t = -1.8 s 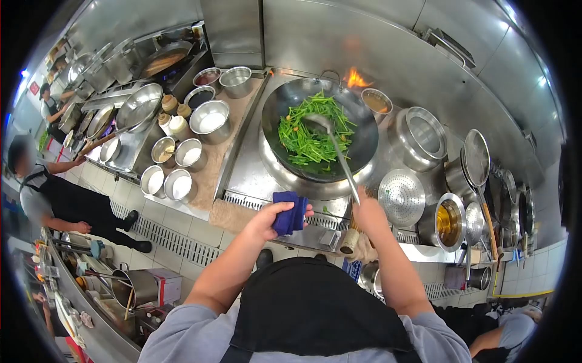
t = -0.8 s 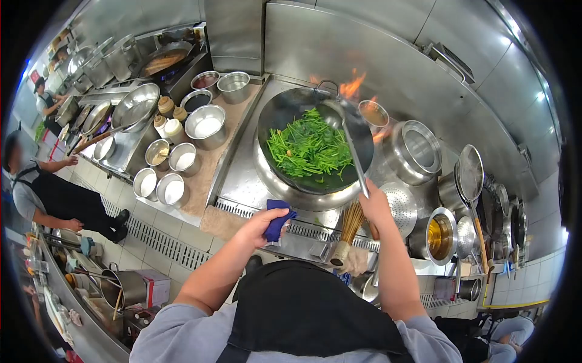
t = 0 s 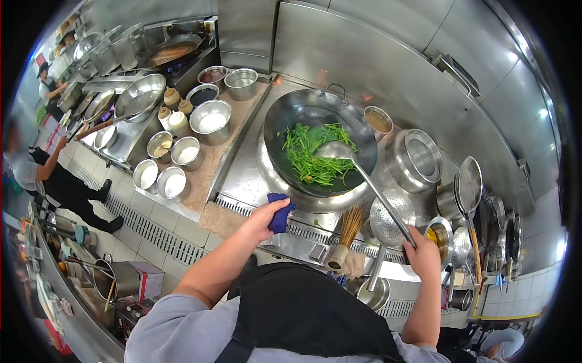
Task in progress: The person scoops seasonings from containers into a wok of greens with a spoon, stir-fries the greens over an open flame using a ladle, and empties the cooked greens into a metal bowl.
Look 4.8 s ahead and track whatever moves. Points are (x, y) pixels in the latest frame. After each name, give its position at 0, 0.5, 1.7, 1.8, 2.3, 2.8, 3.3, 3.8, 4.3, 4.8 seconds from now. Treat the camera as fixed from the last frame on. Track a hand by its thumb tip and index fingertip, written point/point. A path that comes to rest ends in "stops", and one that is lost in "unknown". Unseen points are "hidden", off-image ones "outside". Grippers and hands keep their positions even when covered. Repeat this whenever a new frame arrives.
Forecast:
large black wok: (320, 142) (320, 142) (320, 142) (320, 142) (320, 139) (315, 159) (321, 154) (323, 146) (321, 145) (323, 140)
long steel ladle with wooden grip: (372, 186) (376, 190) (354, 169) (362, 153) (356, 199) (359, 178) (367, 200) (380, 197) (353, 175) (335, 160)
dark blue cloth: (280, 212) (287, 212) (295, 207) (299, 204) (314, 194) (305, 231) (309, 202) stops
leafy green vegetables: (317, 154) (318, 148) (311, 146) (316, 143) (310, 136) (324, 130) (322, 163) (321, 152) (309, 150) (308, 152)
left hand: (287, 201)/(288, 205) (292, 199)/(294, 204) (290, 182)/(300, 195) (294, 181)/(305, 195) (319, 187)/(318, 188) (310, 223)/(309, 222) (313, 192)/(311, 195) (313, 188)/(311, 192) (311, 189)/(309, 192) (311, 184)/(310, 190)
right hand: (409, 245)/(410, 228) (401, 238)/(406, 227) (363, 210)/(367, 202) (365, 199)/(369, 193) (389, 253)/(392, 237) (379, 229)/(385, 212) (395, 242)/(392, 220) (404, 244)/(404, 224) (360, 216)/(365, 198) (368, 201)/(366, 181)

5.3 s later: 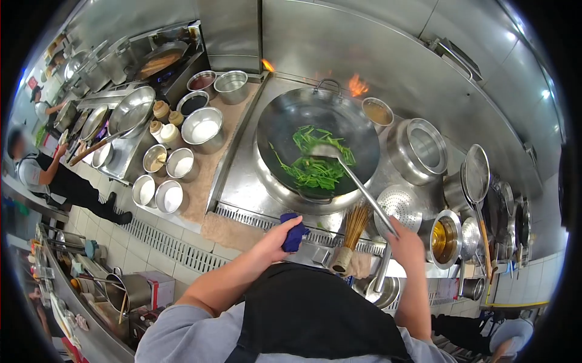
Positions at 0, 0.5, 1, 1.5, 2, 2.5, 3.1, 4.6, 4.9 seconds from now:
large black wok: (318, 143) (318, 143) (318, 143) (321, 145) (312, 172) (316, 156) (312, 162) (315, 142) (315, 142)
long steel ladle with wooden grip: (363, 189) (374, 172) (368, 209) (362, 200) (373, 176) (363, 195) (367, 184) (369, 182) (358, 195)
dark blue cloth: (294, 233) (292, 226) (287, 221) (315, 203) (298, 249) (299, 217) (294, 240) (267, 216) (289, 211)
leafy green vegetables: (315, 161) (320, 155) (316, 152) (319, 147) (323, 141) (313, 154) (324, 125) (301, 160) (309, 163)
left hand: (299, 217)/(300, 229) (298, 208)/(300, 216) (288, 201)/(293, 211) (314, 194)/(313, 196) (301, 231)/(299, 230) (301, 208)/(299, 209) (297, 227)/(295, 223) (268, 200)/(274, 206) (281, 188)/(293, 201)
right hand: (390, 235)/(392, 217) (387, 218)/(392, 203) (403, 259)/(403, 241) (394, 242)/(394, 224) (395, 230)/(400, 212) (388, 244)/(390, 225) (392, 236)/(396, 216) (421, 218)/(416, 199) (393, 251)/(396, 232)

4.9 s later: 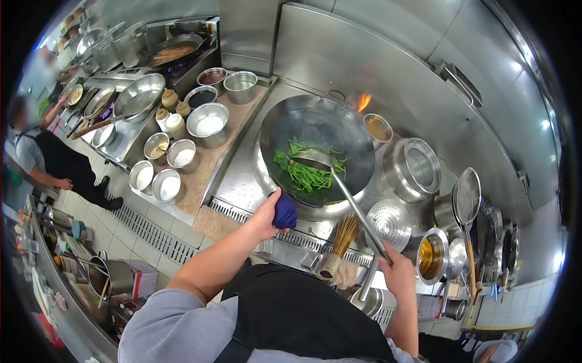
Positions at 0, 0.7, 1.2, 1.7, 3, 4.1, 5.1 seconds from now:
large black wok: (317, 149) (317, 163) (315, 168) (316, 164) (319, 151) stops
long steel ladle with wooden grip: (353, 203) (356, 201) (364, 223) (377, 199) (336, 197) (364, 160) (372, 213)
dark blue cloth: (285, 211) (306, 213) (304, 222) (301, 229) (280, 230) (291, 217) (308, 204)
leafy green vegetables: (309, 168) (311, 176) (321, 170) (323, 159) (312, 164) (315, 157) (317, 164)
left hand: (279, 188)/(289, 203) (308, 205)/(307, 207) (307, 208)/(307, 212) (303, 219)/(302, 218) (289, 216)/(290, 222) (284, 193)/(298, 210) (312, 191)/(312, 195)
right hand: (382, 259)/(386, 242) (381, 250)/(384, 236) (398, 268)/(400, 251) (394, 250)/(400, 235) (355, 247)/(361, 230) (368, 204)/(374, 193) (387, 263)/(393, 250)

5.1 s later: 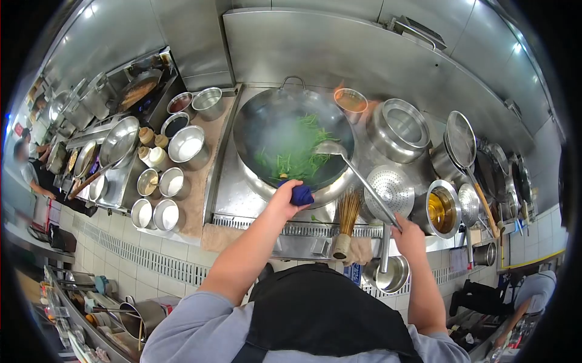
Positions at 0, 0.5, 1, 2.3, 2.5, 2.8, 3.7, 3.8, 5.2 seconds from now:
large black wok: (294, 139) (295, 149) (290, 151) (284, 157) (289, 163) (282, 175) (307, 176) (306, 176) (281, 159)
long steel ladle with wooden grip: (366, 183) (348, 178) (366, 180) (374, 189) (320, 205) (296, 236) (297, 235) (297, 235) (339, 208)
dark blue cloth: (300, 193) (297, 204) (281, 212) (281, 235) (282, 244) (269, 240) (261, 240) (261, 241) (270, 208)
leafy green vegetables: (296, 152) (294, 158) (297, 154) (277, 146) (276, 168) (264, 200) (283, 195) (283, 195) (284, 166)
left hand: (299, 179)/(301, 183) (294, 196)/(293, 197) (281, 201)/(281, 199) (278, 222)/(278, 215) (278, 231)/(275, 223) (269, 228)/(270, 231) (267, 231)/(272, 233) (266, 231)/(272, 234) (270, 196)/(272, 197)
right hand: (394, 228)/(397, 214) (382, 215)/(384, 201) (385, 239)/(390, 221) (376, 233)/(375, 229) (327, 258)/(325, 253) (306, 274)/(301, 275) (338, 264)/(329, 261) (337, 267)/(327, 268) (349, 232)/(341, 229)

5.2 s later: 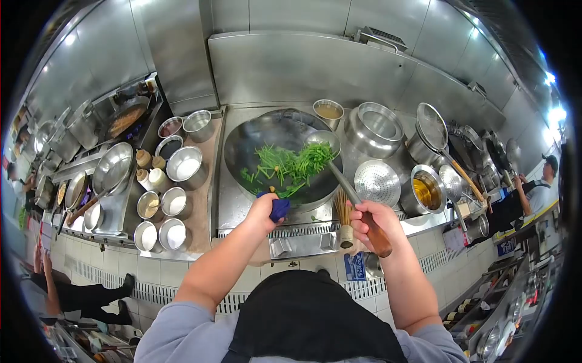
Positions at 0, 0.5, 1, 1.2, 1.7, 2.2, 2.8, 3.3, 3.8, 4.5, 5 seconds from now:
large black wok: (284, 162) (291, 169) (302, 170) (303, 171) (302, 178) (455, 232) (507, 295) (518, 286) (523, 299) (519, 308) (519, 309)
long steel ladle with wooden grip: (346, 187) (304, 208) (320, 225) (315, 230) (333, 231) (461, 294) (505, 343) (481, 355) (506, 336) (495, 339) (488, 348)
dark blue cloth: (278, 208) (273, 223) (269, 237) (267, 236) (260, 236) (406, 277) (490, 290) (503, 280) (506, 298) (501, 308) (502, 307)
leafy green vegetables: (291, 164) (267, 178) (311, 187) (312, 190) (325, 201) (481, 264) (524, 312) (523, 283) (528, 294) (522, 310) (521, 310)
left hand: (277, 197)/(278, 198) (273, 213)/(273, 214) (275, 223)/(276, 227) (274, 218)/(275, 227) (269, 221)/(270, 223) (414, 269)/(413, 269) (493, 290)/(491, 293) (506, 280)/(505, 280) (509, 298)/(509, 298) (505, 307)/(505, 306) (505, 307)/(506, 305)
right hand: (359, 205)/(351, 205) (324, 224)/(315, 225) (328, 247)/(319, 242) (323, 257)/(318, 256) (346, 267)/(341, 266) (461, 329)/(457, 322) (494, 357)/(495, 351) (468, 362)/outside (491, 347)/(494, 347) outside/(482, 362) outside

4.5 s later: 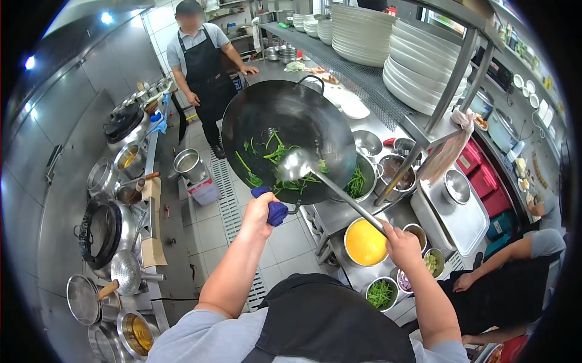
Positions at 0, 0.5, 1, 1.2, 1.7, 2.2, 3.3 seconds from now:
large black wok: (288, 142) (288, 148) (290, 138) (283, 133) (285, 128) (285, 131) (290, 149)
long steel ladle with wooden grip: (340, 193) (357, 197) (332, 181) (364, 193) (351, 167) (370, 201) (349, 196)
dark blue cloth: (275, 211) (271, 215) (278, 205) (275, 197) (278, 193) (279, 197) (276, 219)
leafy green vegetables: (286, 168) (286, 168) (306, 166) (346, 181) (344, 180) (349, 180) (349, 180)
left hand: (274, 198)/(273, 197) (273, 203)/(269, 202) (278, 191)/(275, 191) (274, 183)/(271, 182) (276, 180)/(270, 178) (276, 183)/(272, 181) (276, 206)/(270, 204)
right hand: (387, 240)/(383, 222) (406, 236)/(398, 218) (370, 223)/(364, 203) (401, 233)/(395, 215) (385, 222)/(383, 199) (407, 241)/(403, 224) (390, 239)/(384, 221)

